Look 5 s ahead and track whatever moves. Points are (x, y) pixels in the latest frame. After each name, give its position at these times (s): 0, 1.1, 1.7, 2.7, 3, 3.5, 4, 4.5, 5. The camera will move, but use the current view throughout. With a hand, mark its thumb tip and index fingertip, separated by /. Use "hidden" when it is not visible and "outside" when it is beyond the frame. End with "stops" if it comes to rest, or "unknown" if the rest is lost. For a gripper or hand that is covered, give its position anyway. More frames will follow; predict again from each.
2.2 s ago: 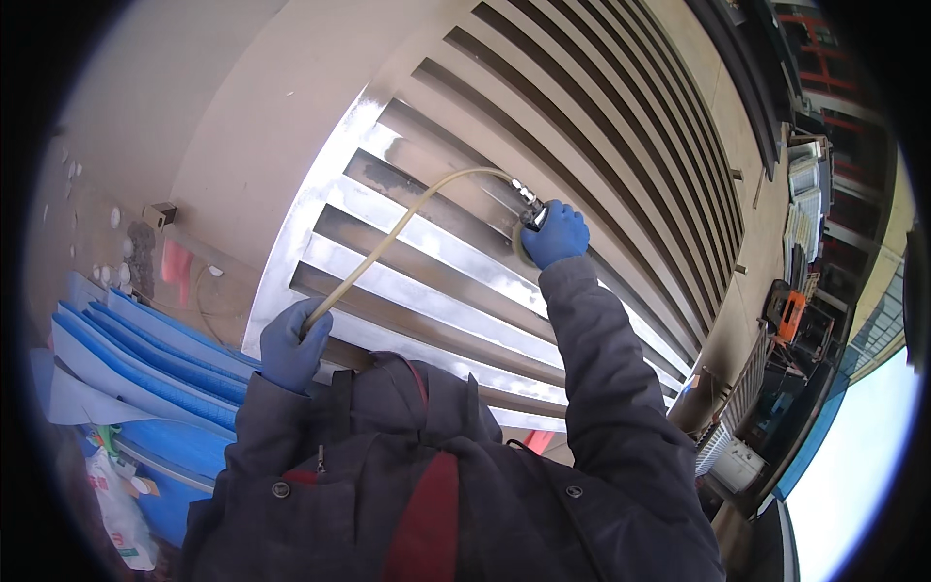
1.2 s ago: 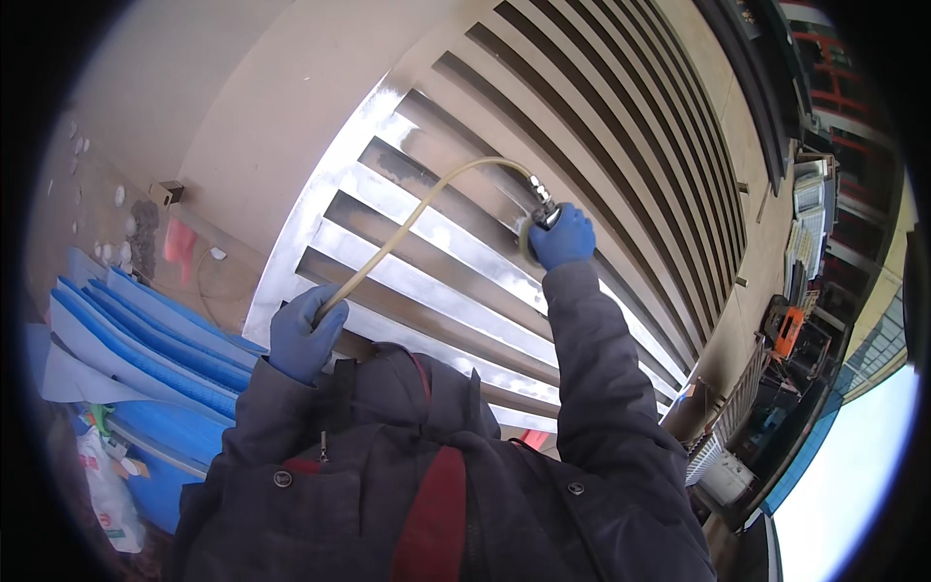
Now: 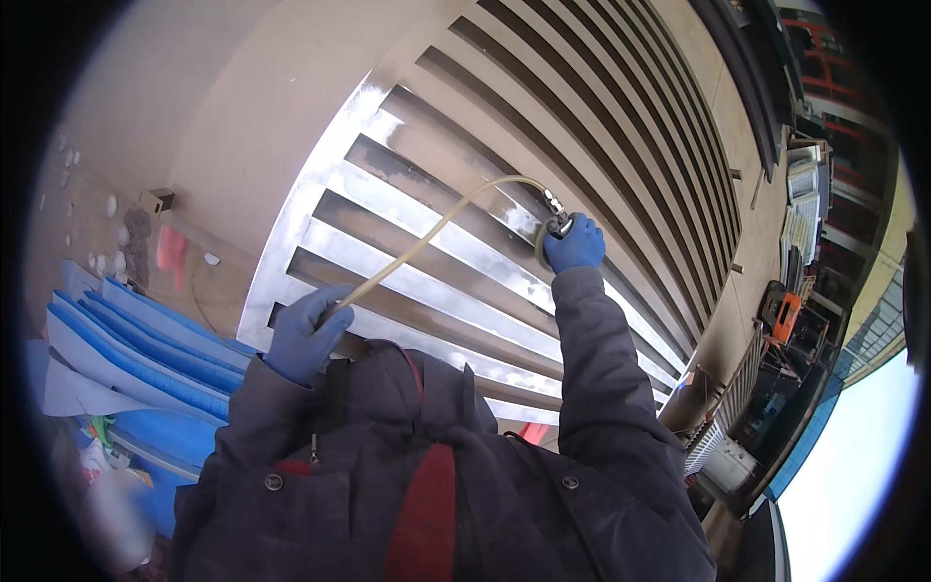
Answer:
pneumatic orbital sander: (556, 233) (559, 242) (551, 224) (556, 239) (561, 244) (565, 254) (578, 262) (563, 264) (553, 254)
yellowish air hose: (436, 228) (442, 236) (428, 211) (445, 215) (458, 225) (464, 231) (481, 250) (435, 259) (419, 255)
left hand: (345, 315)/(345, 298) (338, 338)/(339, 339) (325, 318)/(326, 320) (331, 315)/(336, 316) (362, 327)/(362, 324) (359, 323)/(362, 317) (366, 331)/(369, 323) (310, 315)/(312, 303) (289, 308)/(293, 299)
right hand: (542, 230)/(566, 221) (552, 236)/(575, 233) (549, 221)/(570, 218) (552, 235)/(572, 231) (558, 238)/(579, 236) (560, 249)/(580, 244) (574, 259)/(592, 253) (556, 258)/(576, 249) (547, 252)/(565, 242)

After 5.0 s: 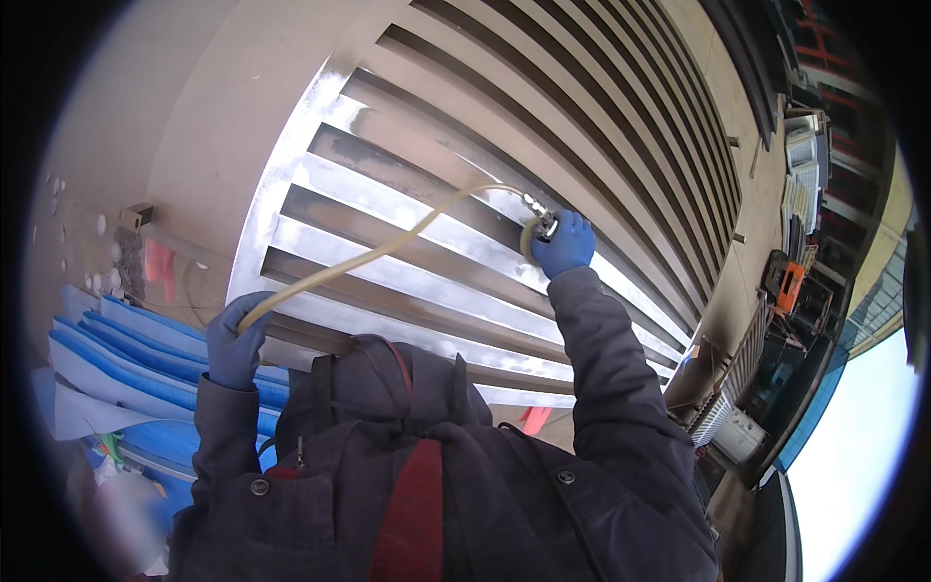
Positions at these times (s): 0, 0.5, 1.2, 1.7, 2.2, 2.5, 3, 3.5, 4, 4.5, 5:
pneumatic orbital sander: (543, 231) (535, 205) (526, 202) (544, 218) (526, 204) (505, 193) (547, 229) (551, 235) (529, 197) (535, 206) (531, 197)
yellowish air hose: (396, 243) (377, 220) (376, 214) (382, 236) (343, 184) (329, 221) (343, 248) (359, 274) (375, 301) (384, 308) (384, 303)
left hand: (267, 311)/(270, 300) (253, 297)/(254, 285) (261, 302)/(262, 289) (254, 295)/(255, 281) (219, 248)/(204, 228) (490, 273)/(522, 237) (547, 253)/(562, 204) (548, 251)/(569, 211) (530, 212)/(543, 173) (534, 220)/(547, 186) (531, 214)/(541, 177)
right hand: (536, 229)/(555, 218) (526, 202)/(546, 189) (519, 198)/(540, 188) (534, 222)/(561, 209) (520, 218)/(545, 191) (502, 209)/(530, 184) (533, 238)/(579, 222) (552, 329)/(581, 332) (549, 325)/(574, 329) stops

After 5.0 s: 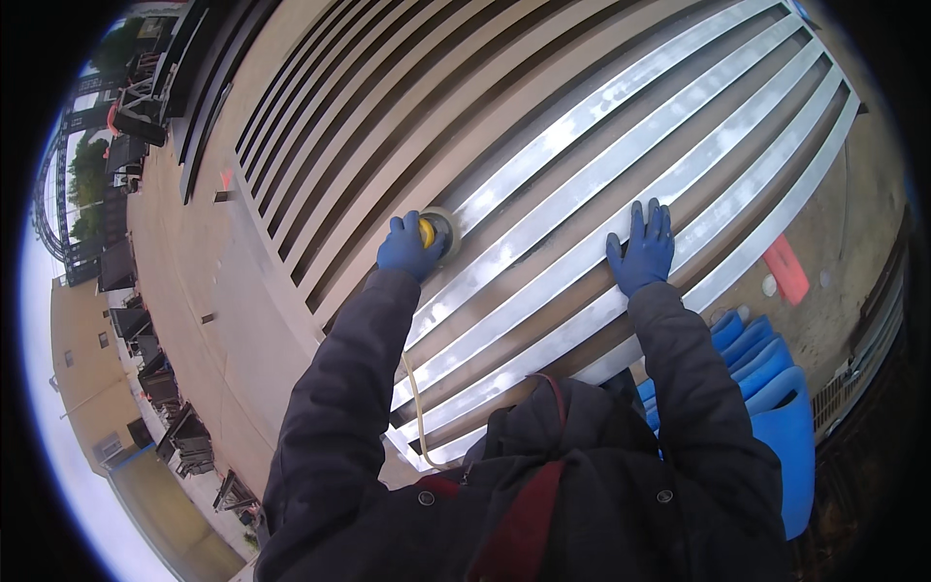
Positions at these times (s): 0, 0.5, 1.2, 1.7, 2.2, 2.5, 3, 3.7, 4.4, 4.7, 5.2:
pneumatic orbital sander: (431, 233) (442, 230) (436, 232) (429, 242) (415, 254) (420, 248) (434, 245) (383, 293) (421, 268) (391, 294) (377, 293)
yellowish air hose: (417, 403) (427, 406) (432, 405) (426, 408) (422, 415) (422, 416) (429, 414) (404, 430) (389, 446) (383, 452) (374, 460)
left hand: (445, 237)/(416, 217) (457, 234)/(426, 213) (450, 236)/(417, 216) (445, 246)/(413, 227) (427, 255)/(396, 239) (432, 254)/(401, 237) (447, 250)/(417, 232) (393, 295)/(365, 283) (431, 273)/(407, 255) (401, 300)/(378, 280) (397, 304)/(357, 277)

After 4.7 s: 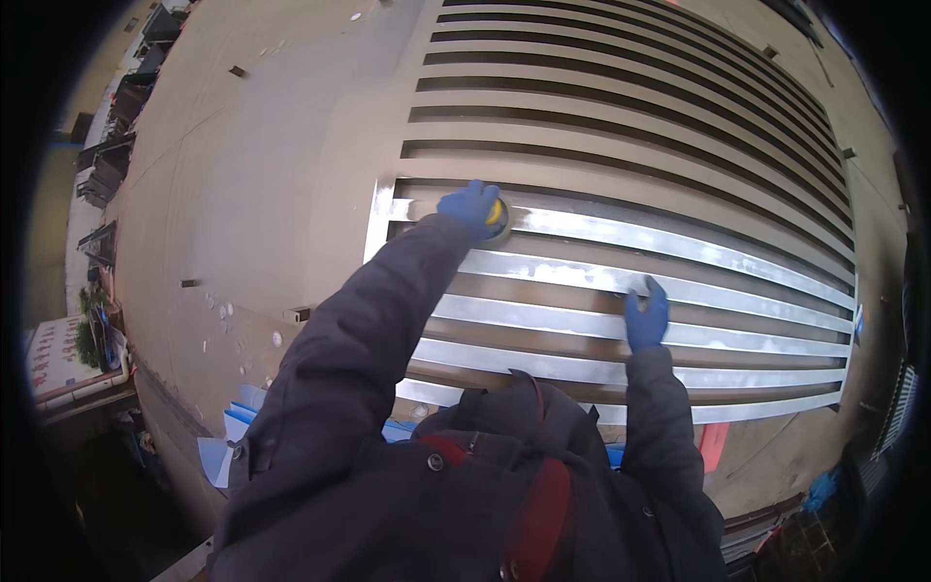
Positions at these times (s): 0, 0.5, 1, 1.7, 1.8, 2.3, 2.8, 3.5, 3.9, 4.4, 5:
pneumatic orbital sander: (492, 215) (488, 204) (478, 211) (483, 207) (474, 201) (448, 203) (466, 200) (455, 208) (460, 200) (439, 192) (451, 203)
yellowish air hose: (340, 339) (317, 340) (369, 297) (387, 270) (383, 271) (369, 262) (367, 256) (367, 266) (365, 263) stops
left hand: (497, 229)/(493, 195) (487, 227)/(480, 174) (444, 265)/(412, 232) (372, 334)/(373, 334) (371, 333)/(375, 329) (354, 320)/(357, 316) (360, 309)/(361, 304) (355, 320)/(357, 315) (355, 316)/(354, 309) (356, 314)/(357, 307) (347, 320)/(350, 312)
right hand: (631, 293)/(647, 277) (476, 224)/(487, 170) (485, 222)/(486, 185) (479, 220)/(486, 190) (468, 216)/(476, 186) (451, 215)/(450, 188) (470, 211)/(466, 180) (453, 215)/(446, 186) (465, 212)/(460, 182) (449, 205)/(444, 177) (456, 212)/(450, 182)

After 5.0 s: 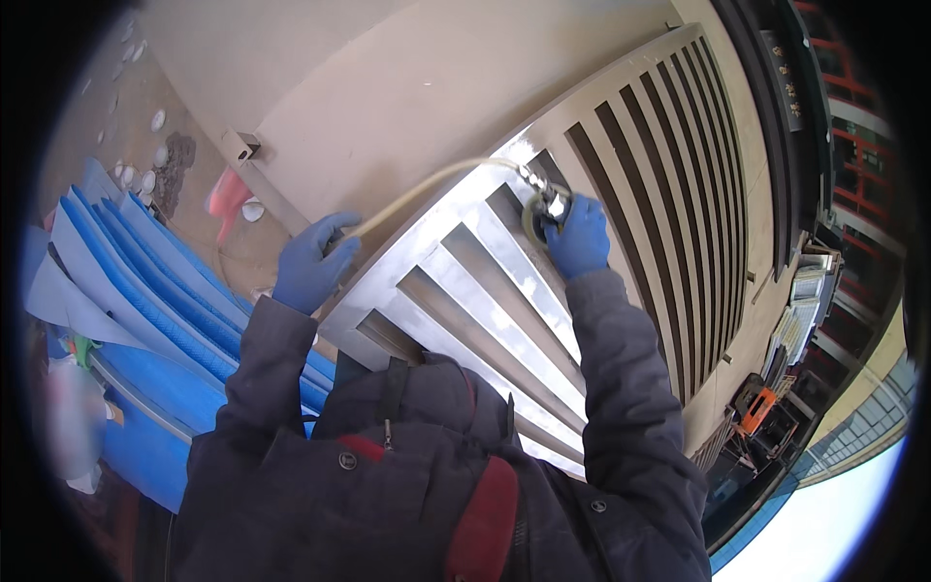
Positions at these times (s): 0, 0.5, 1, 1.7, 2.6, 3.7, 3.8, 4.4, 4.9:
pneumatic orbital sander: (551, 211) (564, 248) (539, 218) (566, 252) (580, 268) (560, 237) (557, 226) (570, 263) (569, 255)
yellowish air hose: (419, 186) (454, 212) (448, 164) (465, 188) hidden hidden hidden hidden hidden
left hand: (357, 242)/(356, 224) (389, 252)/(383, 224) (404, 215)/(403, 175) (585, 280)/(606, 237) (574, 282)/(594, 253) (560, 253)/(573, 223) (558, 245)/(572, 213) (570, 271)/(583, 245) (566, 265)/(579, 238)
right hand: (547, 222)/(570, 198) (557, 257)/(580, 239) (537, 229)/(560, 215) (546, 248)/(584, 229) (557, 366)/(575, 372) (556, 363)/(554, 368) stops

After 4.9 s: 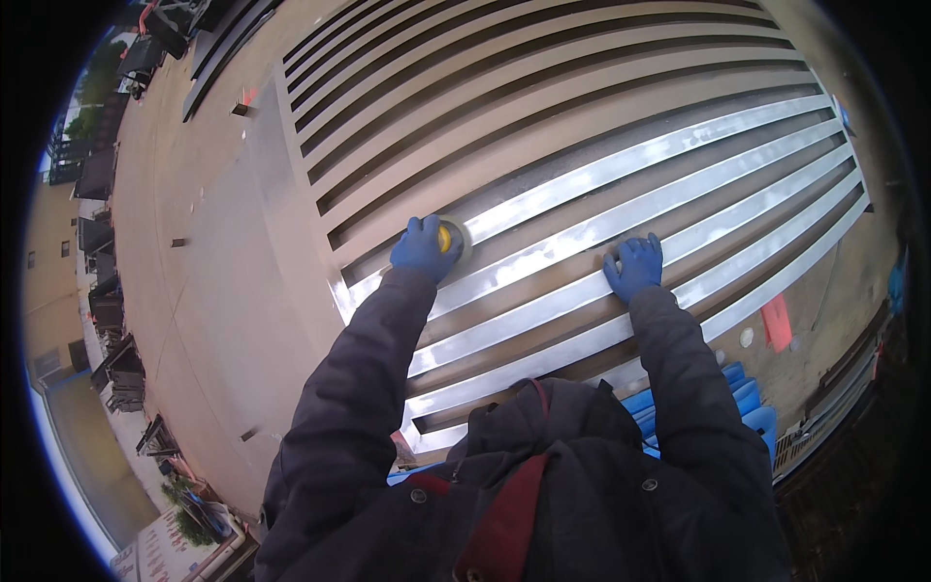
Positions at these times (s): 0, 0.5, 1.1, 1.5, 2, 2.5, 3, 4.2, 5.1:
pneumatic orbital sander: (447, 240) (419, 254) (393, 272) (380, 286) (375, 288) (405, 274) (411, 270) (368, 285) (380, 270)
left hand: (456, 245)/(432, 227) (435, 254)/(410, 238) (412, 269)/(388, 252) (395, 282)/(369, 268) (387, 286)/(363, 272) (414, 276)/(390, 261) (418, 274)/(394, 257) (383, 277)/(357, 267) (394, 269)/(367, 260)

